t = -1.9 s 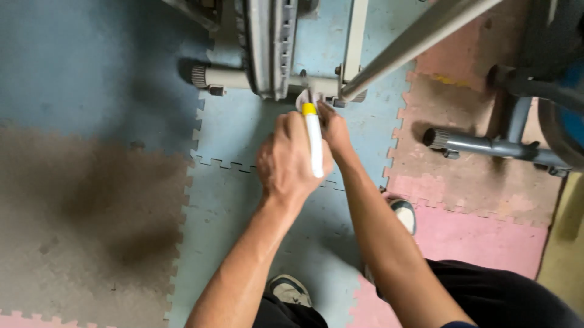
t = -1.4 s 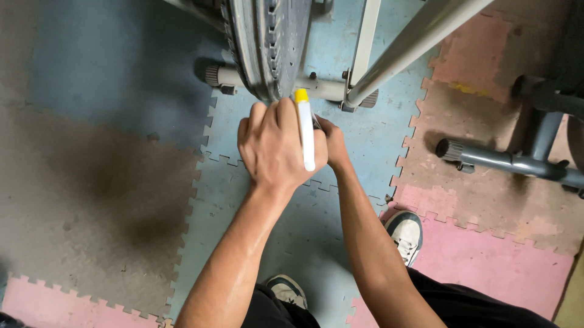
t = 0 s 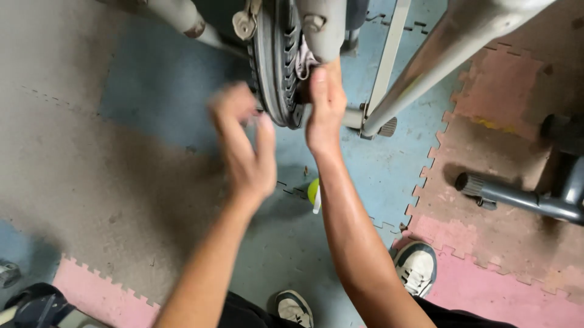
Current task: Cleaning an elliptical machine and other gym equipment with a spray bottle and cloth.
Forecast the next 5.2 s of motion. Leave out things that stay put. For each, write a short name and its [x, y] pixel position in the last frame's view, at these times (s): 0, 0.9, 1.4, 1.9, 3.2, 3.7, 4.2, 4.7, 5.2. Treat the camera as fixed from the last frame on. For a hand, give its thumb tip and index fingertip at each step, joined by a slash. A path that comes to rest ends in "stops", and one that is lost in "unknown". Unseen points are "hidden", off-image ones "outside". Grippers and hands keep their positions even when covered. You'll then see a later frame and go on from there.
dark dirty cleaning cloth: [305, 68] [301, 123] hidden hidden [323, 76] hidden hidden hidden hidden
black elliptical flywheel: [278, 64] [304, 95] [310, 30] [293, 45] [303, 38] [295, 64] [284, 99] [290, 103] [289, 107]
left hand: [274, 120]/[255, 106] [281, 62]/[250, 36] [267, 116]/[250, 93] [234, 105]/[231, 90] [293, 90]/[268, 65] [268, 102]/[269, 87] [273, 66]/[254, 42] [269, 61]/[260, 47] [275, 74]/[264, 60]
right hand: [328, 72]/[315, 60] [319, 98]/[308, 102] [319, 119]/[310, 121] [324, 97]/[326, 84] [316, 85]/[322, 79] [305, 91]/[311, 85] [306, 87]/[316, 78] [311, 70]/[315, 70] [310, 85]/[313, 86]

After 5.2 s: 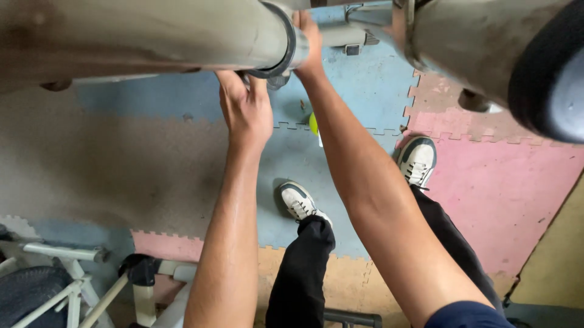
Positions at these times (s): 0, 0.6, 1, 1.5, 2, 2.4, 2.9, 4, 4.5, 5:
dark dirty cleaning cloth: hidden hidden hidden hidden hidden [296, 50] hidden [298, 48] [301, 67] [298, 44]
black elliptical flywheel: [276, 80] [275, 80] [280, 77] [250, 38] [246, 27] [249, 33] [249, 15] [259, 27] [258, 42] [245, 38]
left hand: [254, 60]/[237, 44] [258, 42]/[212, 20] [249, 41]/[215, 21] [257, 55]/[217, 34] [258, 70]/[222, 51] [283, 65]/[207, 38] [256, 46]/[199, 27] [261, 54]/[210, 35] [272, 93]/[235, 75] [247, 63]/[205, 43]
right hand: [284, 30]/[287, 27] [277, 54]/[286, 39] [274, 11]/outside [271, 19]/[272, 16] [279, 1]/outside [293, 54]/[291, 54] [286, 29]/[283, 9] [294, 47]/[291, 43] [299, 42]/[295, 44] unknown

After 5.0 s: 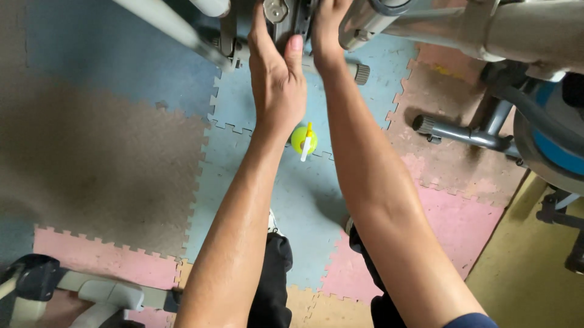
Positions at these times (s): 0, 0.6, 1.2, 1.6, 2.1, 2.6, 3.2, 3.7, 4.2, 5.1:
yellow-green spray bottle: [304, 140] [304, 140] [304, 140] [304, 140] [298, 141] [284, 165] [146, 216] [153, 157] [161, 134] [185, 130]
dark dirty cleaning cloth: [309, 58] [316, 25] [310, 49] [313, 47] [296, 167] [284, 195] [126, 284] [197, 201] [190, 176] [184, 152]
black elliptical flywheel: [294, 20] [289, 40] [288, 36] [290, 48] [275, 58] stops
left hand: [296, 39]/[262, 7] [292, 77]/[247, 46] [300, 57]/[260, 33] [297, 61]/[264, 34] [288, 162]/[263, 138] [259, 208]/[247, 184] [158, 242]/[119, 198] [158, 145]/[153, 117] [173, 112]/[168, 94] [192, 161]/[187, 121]

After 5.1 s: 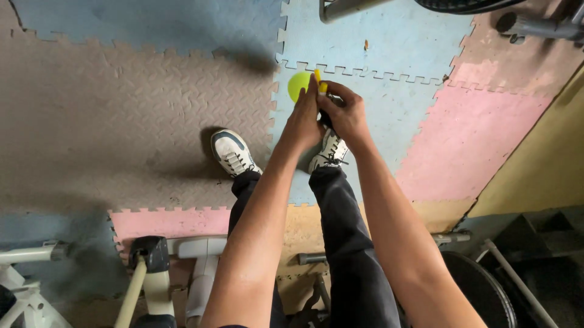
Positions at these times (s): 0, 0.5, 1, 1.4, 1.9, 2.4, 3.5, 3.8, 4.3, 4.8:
yellow-green spray bottle: [303, 87] [299, 63] [306, 65] stops
dark dirty cleaning cloth: [327, 117] [322, 90] [395, 67] [441, 12] hidden hidden [418, 4] [390, 17] [405, 10] [423, 2]
black elliptical flywheel: [461, 5] [461, 5] [461, 5] [461, 5] outside outside outside outside outside outside
left hand: [322, 122]/[314, 77] [316, 99]/[307, 62] [388, 83]/[376, 57] [439, 30]/[433, 11] outside outside outside outside unknown
right hand: [320, 97]/[321, 86] [316, 68]/[320, 57] [412, 72]/[400, 50] outside outside outside [480, 2]/outside outside outside outside

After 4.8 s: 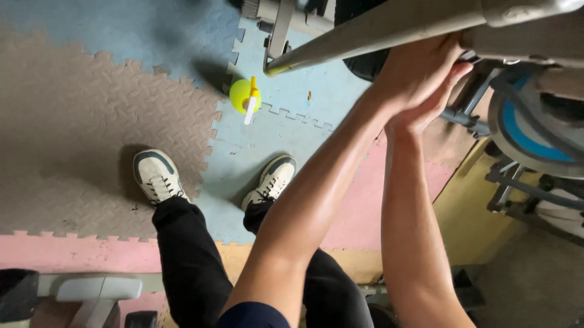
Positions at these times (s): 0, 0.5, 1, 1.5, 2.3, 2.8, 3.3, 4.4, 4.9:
dark dirty cleaning cloth: [348, 64] [364, 60] [348, 48] hidden hidden [353, 59] hidden hidden hidden
black elliptical flywheel: [383, 36] [428, 37] [430, 44] [411, 37] [442, 44] [434, 48] [423, 41] [413, 37] [409, 40]
left hand: [458, 38]/[461, 31] [394, 72]/[396, 46] [401, 19]/[403, 14] [435, 23]/[446, 12] [425, 18]/[422, 21] [409, 27]/[413, 23] unknown
right hand: [463, 79]/[454, 46] [436, 82]/[419, 46] [419, 83]/[433, 57] [457, 73]/[445, 51] [423, 85]/[423, 59] [517, 55]/[500, 12] [398, 88]/[402, 64] [376, 73]/[379, 58] [368, 75]/[369, 68]

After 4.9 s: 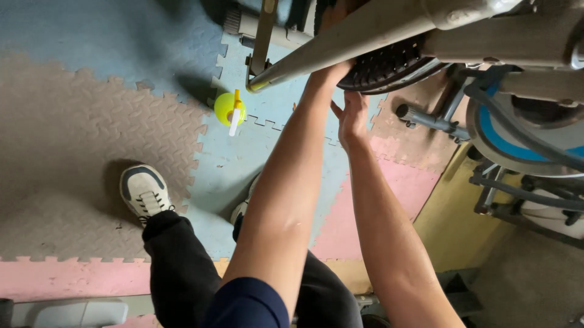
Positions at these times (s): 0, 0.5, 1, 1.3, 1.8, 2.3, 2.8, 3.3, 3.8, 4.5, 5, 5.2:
dark dirty cleaning cloth: hidden hidden hidden hidden hidden hidden hidden [339, 40] [337, 16] [333, 25] hidden hidden
black elliptical flywheel: [388, 55] [393, 59] [403, 61] [387, 43] [393, 47] [398, 37] [385, 34] [393, 35] [404, 24] [402, 31] [403, 66] [381, 59]
left hand: [357, 34]/[355, 23] [348, 49]/[344, 35] [390, 42]/[385, 21] [423, 14]/[420, 1] [359, 54]/[360, 43] unknown
right hand: [351, 88]/[352, 81] [412, 79]/[452, 42] [439, 75]/[451, 44] [429, 85]/[412, 56] [419, 92]/[406, 64] [407, 91]/[395, 67] [382, 89]/[382, 77] [440, 90]/[432, 60] [411, 103]/[404, 74] [399, 105]/[389, 75] [503, 79]/[472, 42] [451, 86]/[437, 53]

